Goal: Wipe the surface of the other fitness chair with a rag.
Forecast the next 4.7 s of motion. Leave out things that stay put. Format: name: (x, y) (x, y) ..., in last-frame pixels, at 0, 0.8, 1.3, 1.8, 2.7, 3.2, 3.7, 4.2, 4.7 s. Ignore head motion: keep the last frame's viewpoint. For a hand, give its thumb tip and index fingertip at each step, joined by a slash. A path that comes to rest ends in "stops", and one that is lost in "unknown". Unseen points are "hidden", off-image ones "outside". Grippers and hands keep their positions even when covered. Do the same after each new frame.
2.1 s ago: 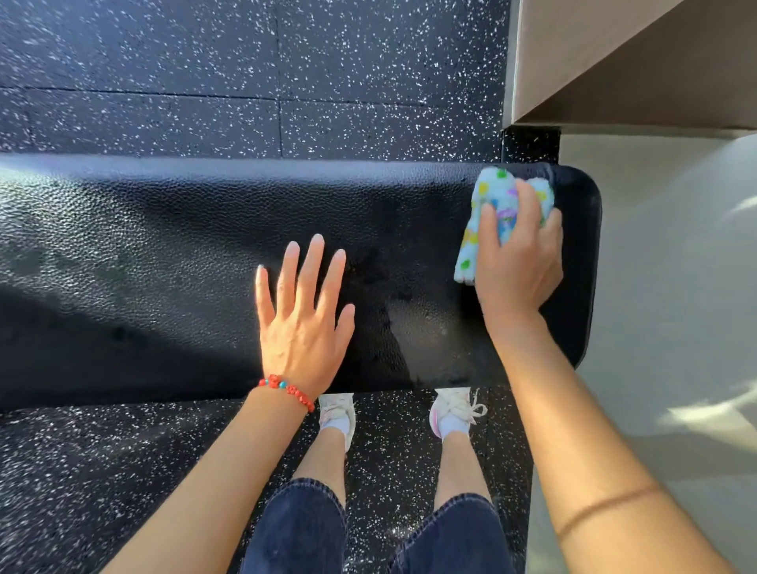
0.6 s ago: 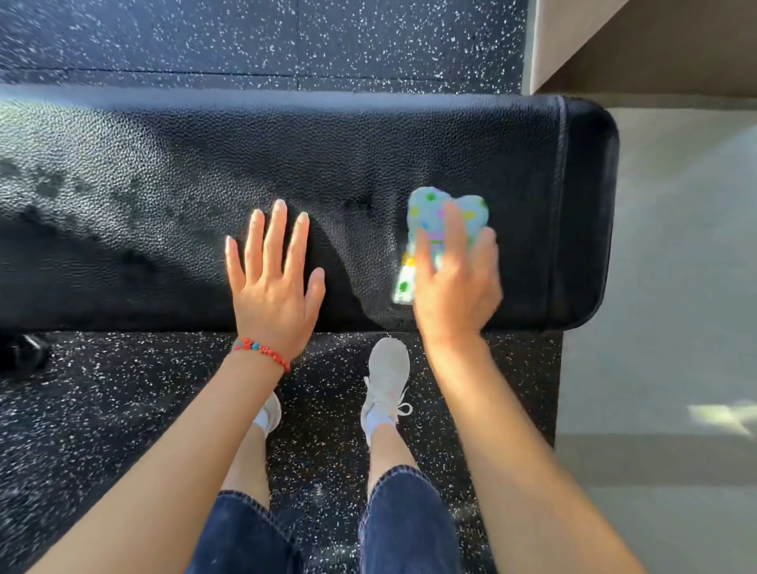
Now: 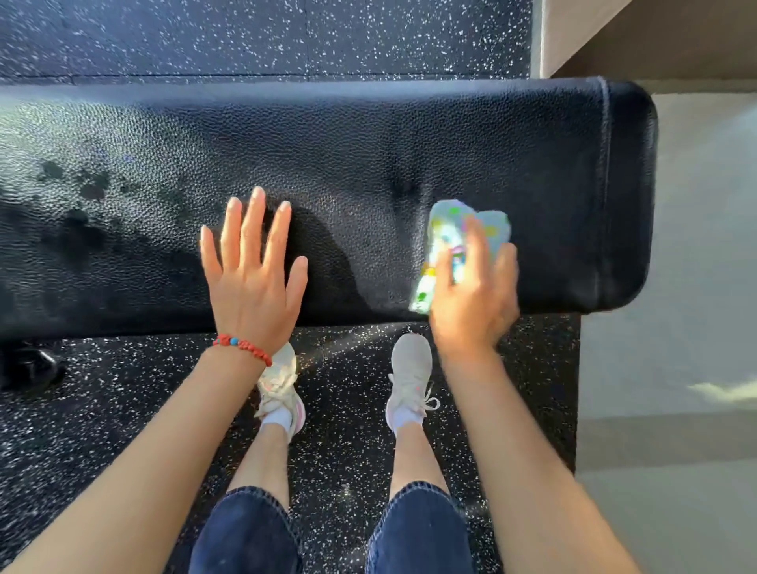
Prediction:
light blue polka-dot rag: (457, 249) (388, 192) (336, 170) (249, 136) (275, 144) (137, 184) (28, 139) (46, 123) (90, 155)
left hand: (296, 250)/(278, 203) (247, 238)/(224, 190) (207, 231)/(180, 181) (150, 234)/(122, 186) (77, 226)/(45, 177) (13, 232)/outside outside outside outside
right hand: (445, 246)/(463, 221) (380, 180)/(401, 154) (311, 160)/(337, 141) (224, 133)/(251, 112) (250, 134)/(286, 110) (137, 181)/(145, 155) (7, 135)/(30, 107) (25, 118)/(49, 90) (72, 147)/(106, 115)

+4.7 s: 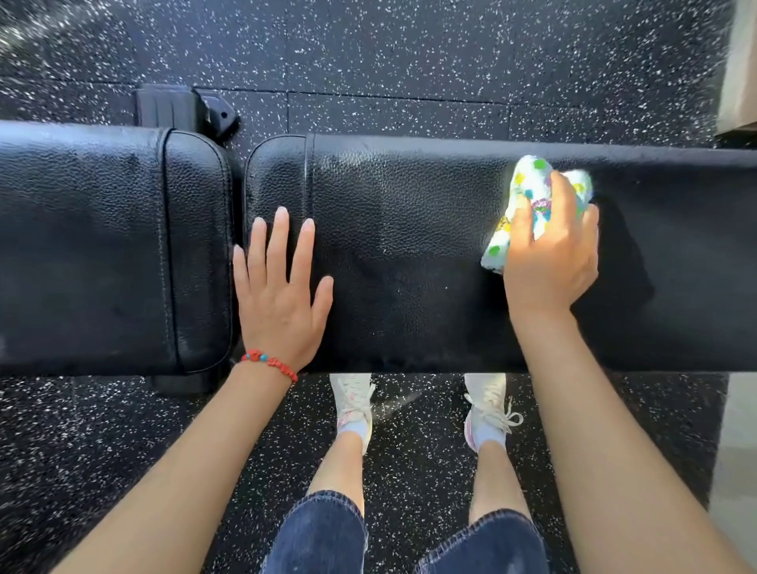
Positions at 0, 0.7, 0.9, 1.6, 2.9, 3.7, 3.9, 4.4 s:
light blue polka-dot rag: (533, 208) (547, 262) (424, 286) (340, 313) (198, 331) (128, 326) (112, 300) (72, 317)
left hand: (325, 269)/(303, 220) (353, 315)/(334, 265) (351, 315)/(331, 264) (286, 320)/(261, 274) (81, 319)/(49, 273) (16, 348)/outside (14, 345)/outside (14, 354)/outside
right hand: (534, 203)/(561, 174) (543, 258)/(570, 234) (417, 279)/(434, 258) (332, 317)/(347, 289) (177, 326)/(204, 291) (111, 315)/(126, 287) (84, 291)/(104, 261) (56, 314)/(54, 285)

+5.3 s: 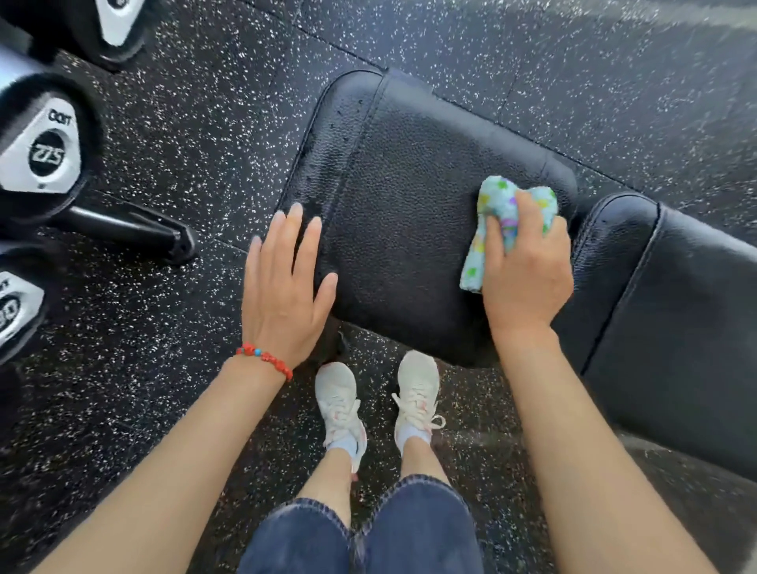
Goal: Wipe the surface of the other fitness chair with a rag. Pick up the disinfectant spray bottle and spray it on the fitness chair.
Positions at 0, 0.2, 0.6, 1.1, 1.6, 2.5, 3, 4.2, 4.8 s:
light blue polka-dot rag: (504, 225) (456, 195) (483, 190) (387, 263) (368, 282) (334, 451) hidden hidden hidden
left hand: (326, 268)/(310, 219) (323, 260)/(309, 210) (326, 260)/(309, 210) (314, 265)/(313, 217) (292, 267)/(307, 225) (99, 409)/(106, 315) unknown
right hand: (492, 220)/(521, 200) (438, 189)/(468, 175) (473, 180)/(501, 164) (385, 253)/(407, 234) (353, 275)/(384, 260) (335, 423)/(390, 365) unknown

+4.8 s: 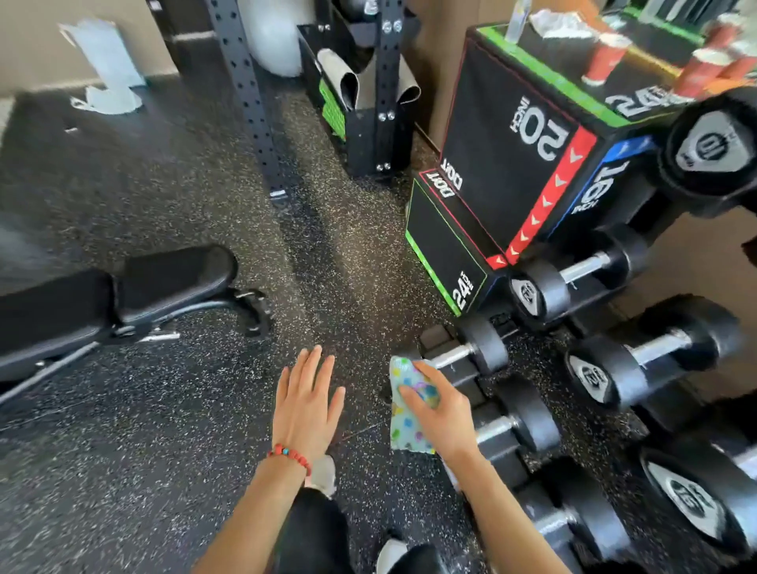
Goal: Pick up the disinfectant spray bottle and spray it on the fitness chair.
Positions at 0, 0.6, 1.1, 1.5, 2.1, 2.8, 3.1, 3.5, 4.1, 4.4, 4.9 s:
light blue polka-dot rag: (413, 402) (339, 253) (361, 175) (385, 129) (434, 90) (508, 52) (523, 36) (528, 37) (522, 45) (500, 75) (398, 128)
small clear spray bottle: (518, 20) (518, 20) (518, 20) (518, 20) (518, 20) (518, 20) (518, 20) (527, 18) (522, 20) (513, 53) (437, 112)
left hand: (341, 373)/(329, 373) (270, 232)/(267, 246) (313, 163)/(306, 175) (342, 113)/(336, 130) (402, 69)/(403, 73) (485, 33)/(486, 35) (510, 5)/(513, 7) (530, 14)/(533, 10) outside/(532, 12) (529, 30)/(522, 46) (441, 92)/(440, 104)
right hand: (401, 386)/(410, 363) (331, 239)/(340, 230) (355, 163)/(363, 157) (381, 119)/(390, 115) (437, 80)/(448, 80) (511, 43)/(523, 39) (526, 27)/(539, 23) (532, 28)/(545, 26) (531, 41)/(546, 34) (510, 71)/(523, 71) (408, 130)/(414, 129)

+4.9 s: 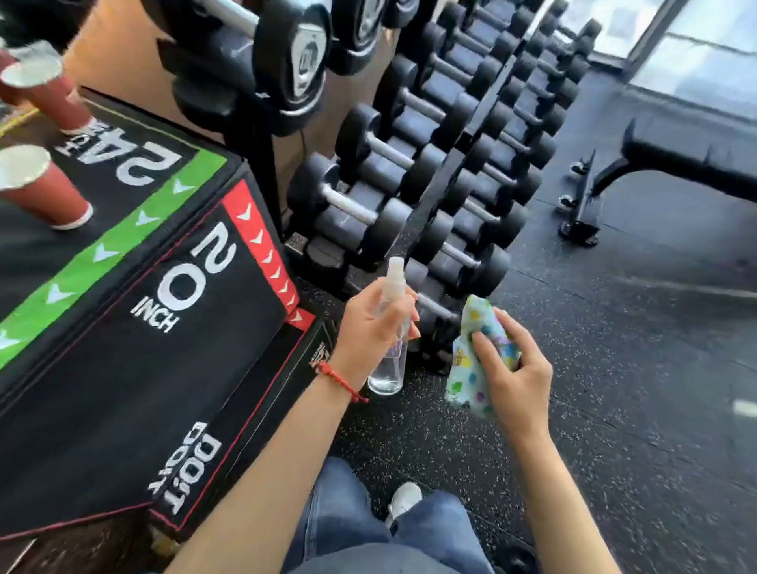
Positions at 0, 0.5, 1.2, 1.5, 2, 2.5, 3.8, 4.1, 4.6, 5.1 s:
light blue polka-dot rag: (479, 354) (671, 462) outside outside outside outside outside outside outside outside
small clear spray bottle: (390, 331) (606, 393) outside outside outside outside outside outside outside outside
left hand: (417, 301)/(412, 308) (691, 343)/(627, 388) outside outside outside outside outside outside outside outside
right hand: (471, 336)/(487, 311) (675, 440)/(707, 432) outside outside outside outside outside outside outside outside

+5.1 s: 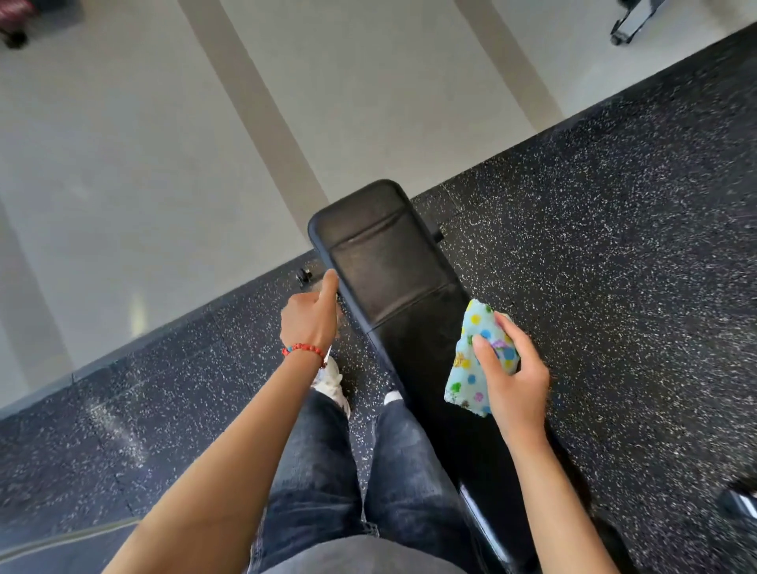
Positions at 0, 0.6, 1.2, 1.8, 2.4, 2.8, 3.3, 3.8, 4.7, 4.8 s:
light blue polka-dot rag: (478, 356) (318, 261) (86, 274) outside outside outside outside outside outside outside
small clear spray bottle: (332, 327) (181, 294) (35, 420) outside outside outside outside outside outside outside
left hand: (330, 266)/(335, 317) (158, 225)/(182, 283) outside/(35, 395) outside outside outside outside outside outside outside
right hand: (476, 337)/(491, 311) (309, 244)/(320, 212) (61, 273)/(25, 243) outside outside outside outside outside outside outside

